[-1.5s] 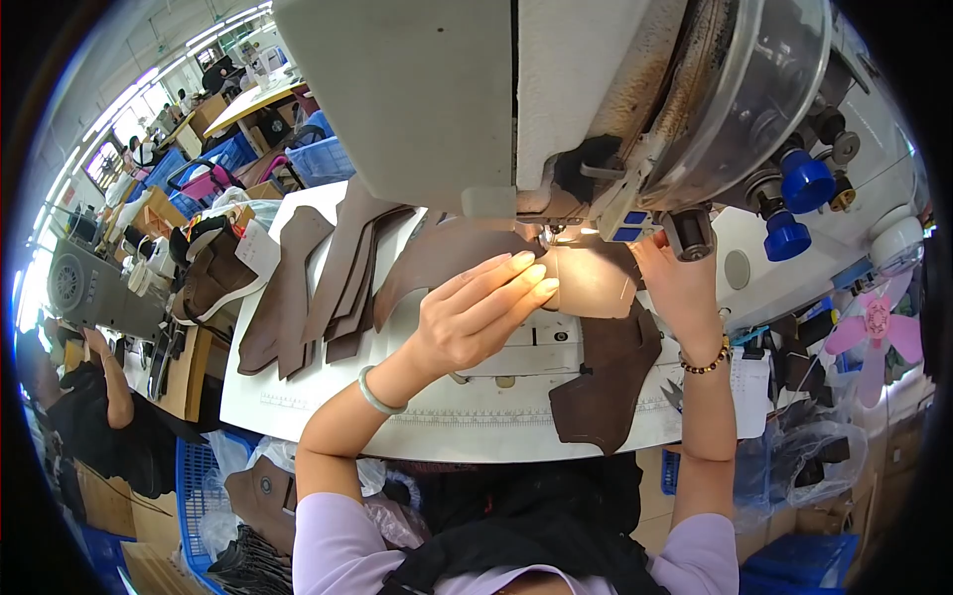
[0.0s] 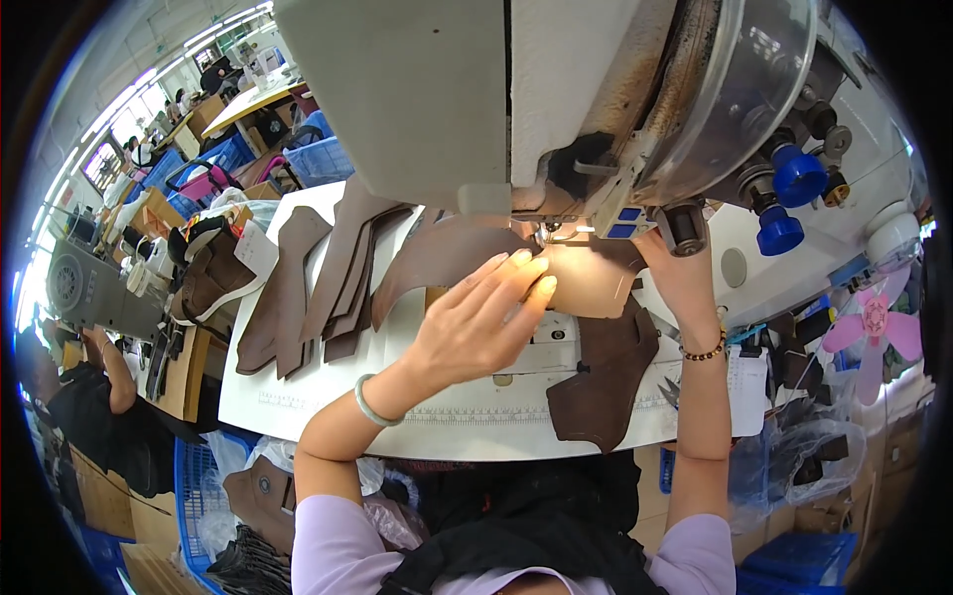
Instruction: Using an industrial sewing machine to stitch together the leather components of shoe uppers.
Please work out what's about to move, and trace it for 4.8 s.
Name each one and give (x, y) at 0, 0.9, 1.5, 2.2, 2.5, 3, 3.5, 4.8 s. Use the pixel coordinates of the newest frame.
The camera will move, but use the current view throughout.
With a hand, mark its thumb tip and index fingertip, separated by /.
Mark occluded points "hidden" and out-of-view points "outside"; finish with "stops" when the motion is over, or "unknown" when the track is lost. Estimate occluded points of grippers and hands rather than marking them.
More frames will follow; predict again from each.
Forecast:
left hand: (527, 302)/(544, 285) (560, 301)/(560, 302) (555, 299)/(560, 298) (511, 300)/(536, 277) (518, 296)/(536, 282) (514, 297)/(537, 284) (515, 301)/(536, 287) (520, 292)/(537, 277)
right hand: (617, 225)/(640, 227) (616, 235)/(613, 218) (618, 222)/(630, 224) (578, 309)/(580, 291) (567, 306)/(573, 305) (567, 309)/(576, 302) (576, 315)/(567, 302) (572, 300)/(575, 296)

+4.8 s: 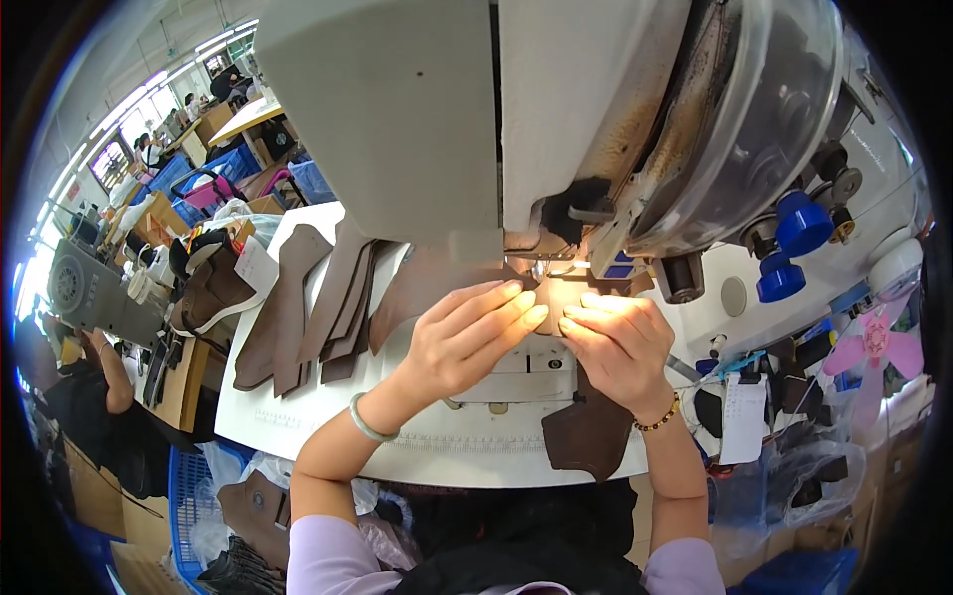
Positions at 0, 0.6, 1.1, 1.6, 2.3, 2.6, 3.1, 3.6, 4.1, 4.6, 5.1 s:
brown leather shoe upper panels: (462, 275) (449, 278) (439, 274) (432, 271) (424, 272) (420, 269) (410, 272) (408, 272) (406, 270) (416, 260) (447, 249)
left hand: (517, 323)/(533, 309) (513, 327)/(531, 315) (512, 320)/(531, 309) (519, 318)/(530, 304) (525, 322)/(529, 305) (525, 319)/(529, 305) (523, 318)/(529, 302) (518, 313)/(516, 289) (518, 313)/(513, 286) (517, 309)/(514, 285) (458, 331)/(456, 304)
right hand: (569, 332)/(571, 329) (570, 339)/(571, 333) (570, 333)/(567, 325) (567, 329)/(562, 317) (572, 333)/(581, 317) (573, 323)/(581, 307) (579, 320)/(591, 302) (596, 297)/(591, 290) (591, 299)/(595, 292) (590, 288)/(591, 282) (584, 296)/(589, 283)

